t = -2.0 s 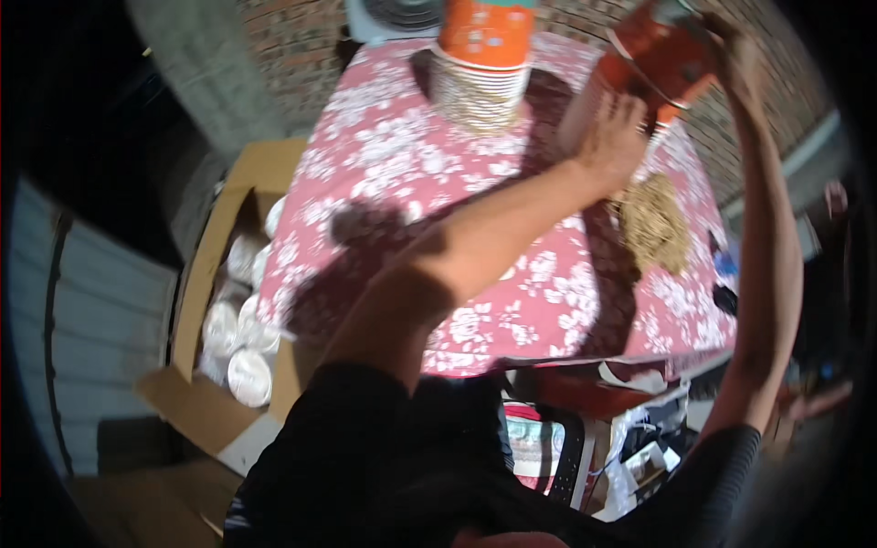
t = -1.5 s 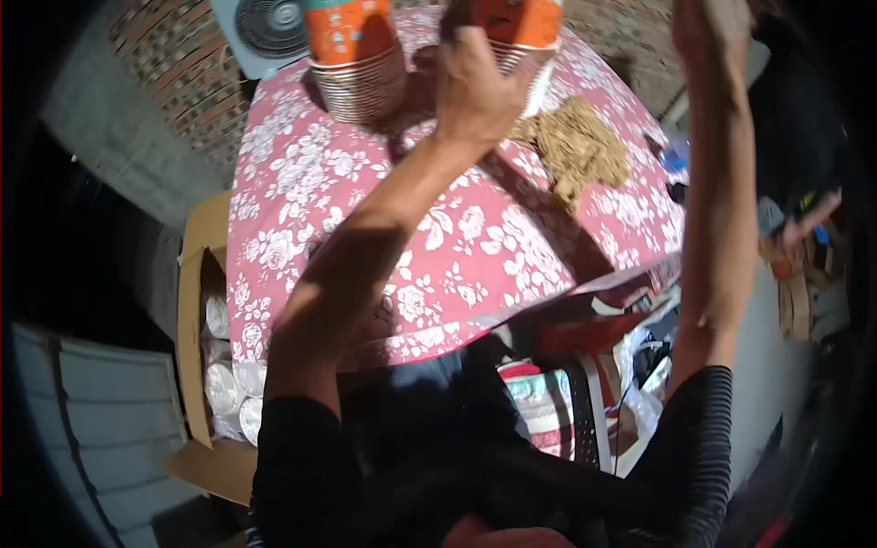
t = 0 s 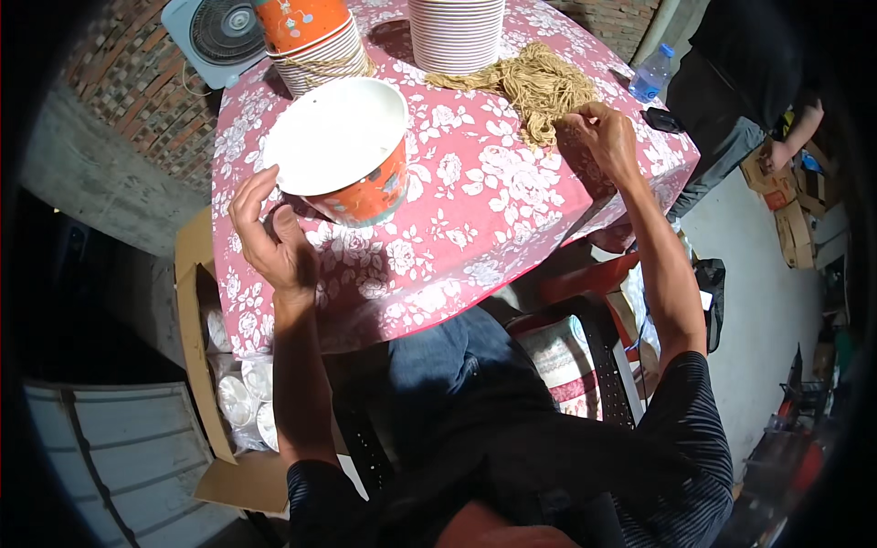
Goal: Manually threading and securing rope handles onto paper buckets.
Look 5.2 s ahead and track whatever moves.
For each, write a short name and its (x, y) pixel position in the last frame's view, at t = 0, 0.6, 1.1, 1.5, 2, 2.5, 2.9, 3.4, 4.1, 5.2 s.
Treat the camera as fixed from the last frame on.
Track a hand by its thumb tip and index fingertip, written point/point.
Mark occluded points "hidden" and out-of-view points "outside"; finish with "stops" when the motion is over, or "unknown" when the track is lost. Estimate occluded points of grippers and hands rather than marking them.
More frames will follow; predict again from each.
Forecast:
orange paper bucket: (345, 151) (345, 151) (345, 151) (345, 151) (345, 151) (345, 151) (345, 151) (345, 181) stops
tan rope strand: hidden (518, 217) (521, 250) (486, 204) (445, 260) (480, 231) (451, 235) (414, 229) (403, 217) (416, 203)
left hand: (288, 205)/(271, 176) (502, 271)/(502, 230) (483, 293)/(487, 289) (445, 274)/(445, 283) (428, 271)/(427, 279) (430, 291)/(418, 283) (350, 208)/(327, 177) (381, 241)/(368, 208) (391, 242)/(375, 211) (381, 214)/(384, 211)
right hand: (569, 115)/(573, 115) (511, 256)/(512, 252) (547, 218)/(546, 216) (530, 146)/(524, 140) (469, 256)/(443, 218) (442, 298)/(439, 293) (459, 240)/(454, 240) (425, 237)/(422, 235) (422, 228)/(424, 229) (426, 205)/(418, 177)

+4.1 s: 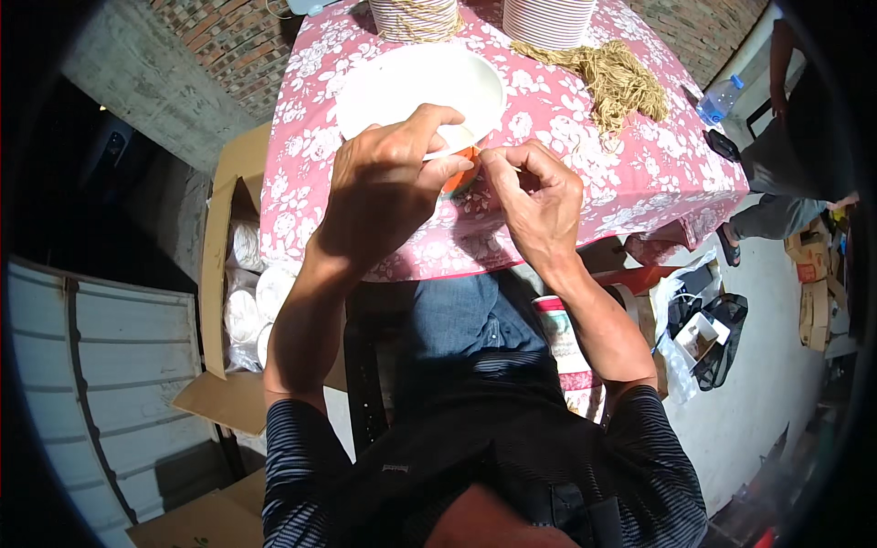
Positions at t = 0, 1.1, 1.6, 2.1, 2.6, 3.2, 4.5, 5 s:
orange paper bucket: (428, 107) (421, 111) (424, 121) (462, 133) (467, 134) (458, 133) (451, 113) (449, 111)
tan rope strand: (474, 147) (491, 134) (456, 128) (523, 136) (515, 139) (519, 155) (537, 143) (528, 147)
left hand: (461, 160)/(453, 129) (457, 135)/(458, 135) (460, 85)/(467, 87) (511, 118)/(506, 124) (516, 129)/(508, 139) (507, 128)/(509, 107) (522, 142)/(522, 137) (518, 136)/(511, 132)
right hand: (490, 160)/(491, 163) (501, 137)/(498, 112) (463, 141)/(457, 132) (551, 127)/(542, 123) (552, 146)/(539, 132) (534, 170)/(537, 164) (545, 152)/(533, 148) (528, 161)/(520, 158)

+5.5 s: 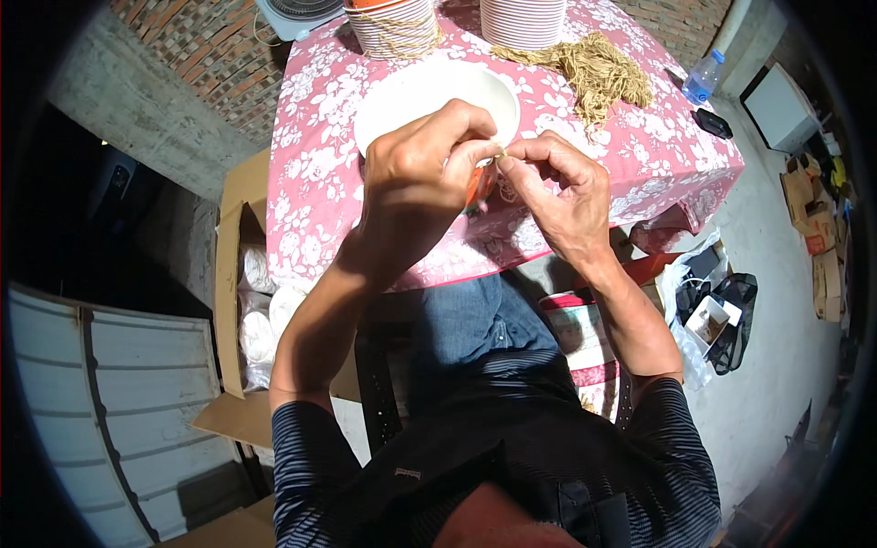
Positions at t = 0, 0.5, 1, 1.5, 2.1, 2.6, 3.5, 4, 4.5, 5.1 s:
orange paper bucket: (438, 121) (440, 118) (447, 128) (450, 134) (448, 134) (452, 130) (426, 122) (480, 122) (442, 117) (452, 105)
tan rope strand: (502, 153) (503, 150) (501, 150) (502, 147) (511, 148) (524, 149) (568, 124) (582, 114) (564, 55) (552, 43)
left hand: (483, 140)/(486, 133) (485, 146)/(487, 138) (489, 148)/(482, 153) (494, 143)/(487, 145) (491, 144)/(488, 139) (509, 171)/(507, 150) (483, 158)/(484, 163) (445, 160)/(458, 148) (329, 123)/(377, 98) (495, 152)/(509, 130)
right hand: (506, 166)/(505, 159) (513, 158)/(512, 152) (508, 151)/(508, 143) (506, 161)/(506, 145) (525, 153)/(530, 153) (534, 155)/(536, 157) (604, 109)/(592, 116) (613, 95)/(593, 111) (604, 43)/(595, 60) (605, 9)/(589, 28)

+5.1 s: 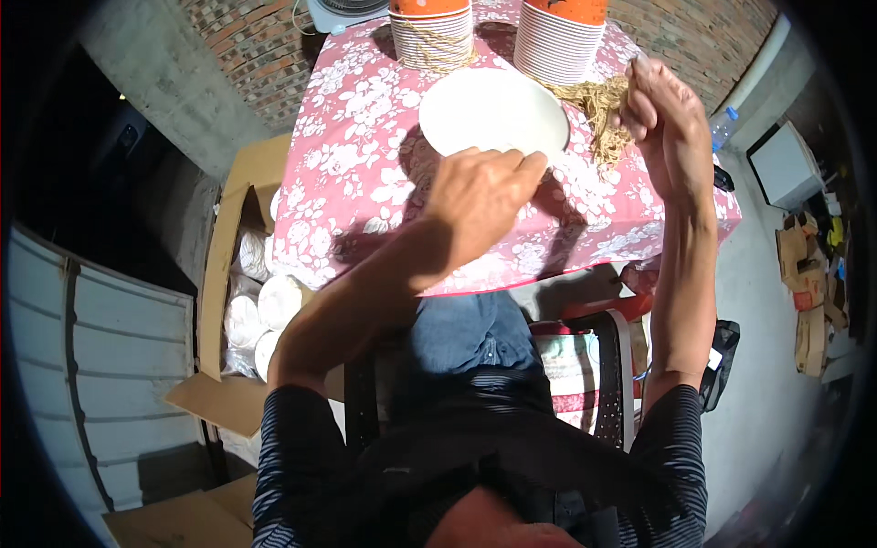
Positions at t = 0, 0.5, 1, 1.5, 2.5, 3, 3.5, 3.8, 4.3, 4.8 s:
orange paper bucket: (493, 126) (476, 148) (478, 149) (478, 149) (482, 154) (474, 149) (475, 149) (472, 147) (477, 147) (469, 163)
tan rope strand: (589, 85) (537, 95) (569, 97) (576, 142) (530, 185) (516, 192) (507, 191) stops
left hand: (518, 176)/(534, 158) (415, 182)/(435, 151) (564, 176)/(558, 146) (529, 168)/(529, 154) (478, 199)/(475, 176) (481, 197)/(479, 170) (492, 196)/(483, 169) (496, 198)/(483, 169) (484, 189)/(493, 166) (489, 180)/(499, 177)
right hand: (642, 63)/(624, 77) (621, 90)/(607, 97) (610, 92)/(586, 101) (600, 127)/(588, 124) (547, 226)/(548, 220) (519, 217)/(526, 212) (513, 199)/(537, 195) (506, 199)/(530, 197) stops

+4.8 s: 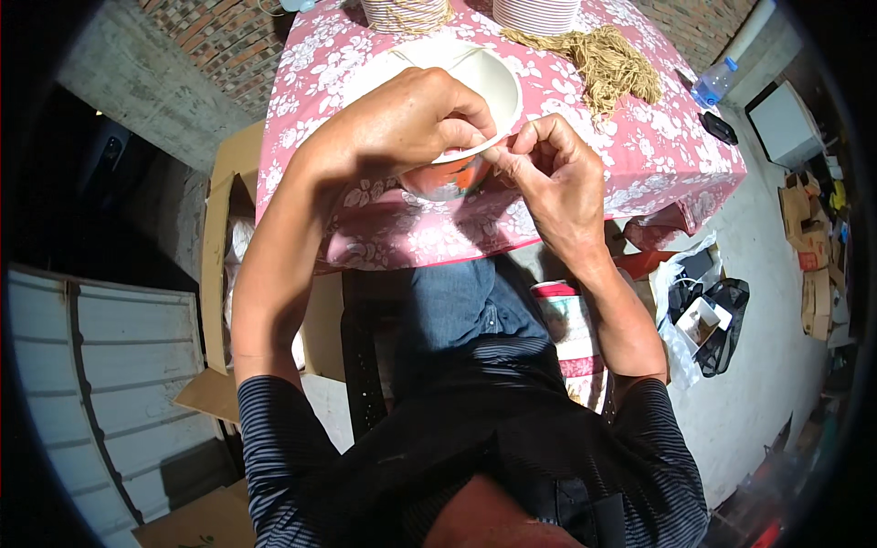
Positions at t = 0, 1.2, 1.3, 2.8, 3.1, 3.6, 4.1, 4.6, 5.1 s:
orange paper bucket: (441, 118) (419, 126) (420, 125) (436, 118) (435, 117) (442, 117) (448, 108) (455, 109) (462, 106)
tan rope strand: (491, 142) (449, 97) (448, 91) (478, 64) (496, 94) (496, 122) (499, 136) (507, 134) (494, 141)
left hand: (470, 136)/(481, 133) (440, 79)/(435, 87) (429, 76)/(424, 84) (485, 123)/(479, 126) (484, 112)/(479, 119) (481, 105)/(478, 104) (497, 145)/(500, 117) (498, 139)/(499, 126) (493, 131)/(494, 124)
right hand: (491, 150)/(515, 156) (462, 130)/(462, 138) (463, 129)/(462, 136) (509, 90)/(507, 77) (490, 156)/(488, 116) (512, 141)/(512, 137) (514, 149)/(515, 158) (524, 136)/(512, 137) (509, 145)/(498, 139)

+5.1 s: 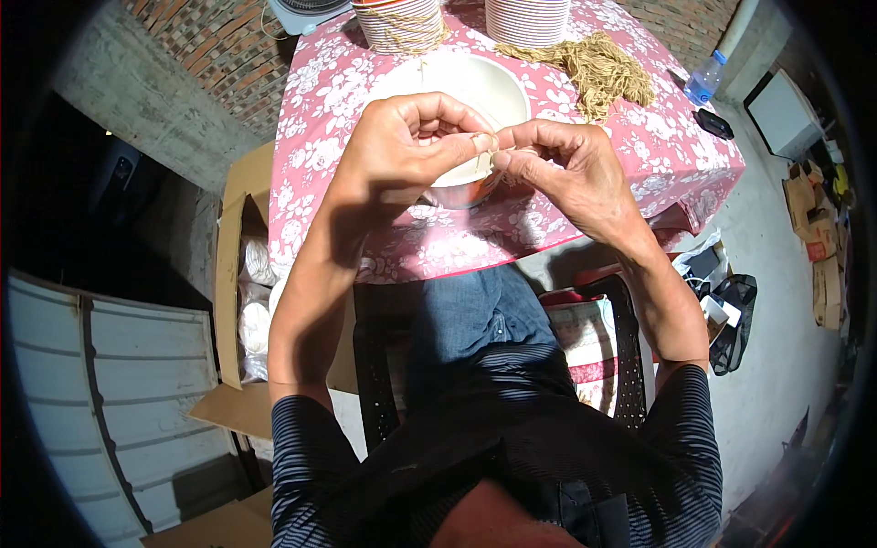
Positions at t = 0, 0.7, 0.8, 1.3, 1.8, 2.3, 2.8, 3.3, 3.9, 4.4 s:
orange paper bucket: (452, 123) (443, 118) (448, 117) (465, 125) (469, 123) (474, 125) (472, 120) (473, 113) (454, 130) (408, 67)
tan rope strand: (488, 153) (493, 149) (494, 157) (502, 144) (508, 139) (508, 150) (522, 141) (528, 134) (470, 111) (367, 7)
left hand: (486, 144)/(486, 138) (485, 150)/(479, 149) (483, 149)/(481, 149) (491, 142)/(493, 145) (498, 135)/(500, 138) (484, 142)/(488, 129) (478, 159)/(486, 150) (494, 160)/(488, 152) (428, 101)/(426, 96) (340, 30)/(333, 20)
right hand: (501, 157)/(492, 151) (505, 160)/(501, 164) (506, 159)/(502, 162) (511, 151)/(504, 140) (515, 152)/(518, 142) (529, 158)/(525, 157) (538, 142)/(543, 143) (554, 111)/(546, 117) (518, 197)/(531, 132) (468, 113)/(468, 40)

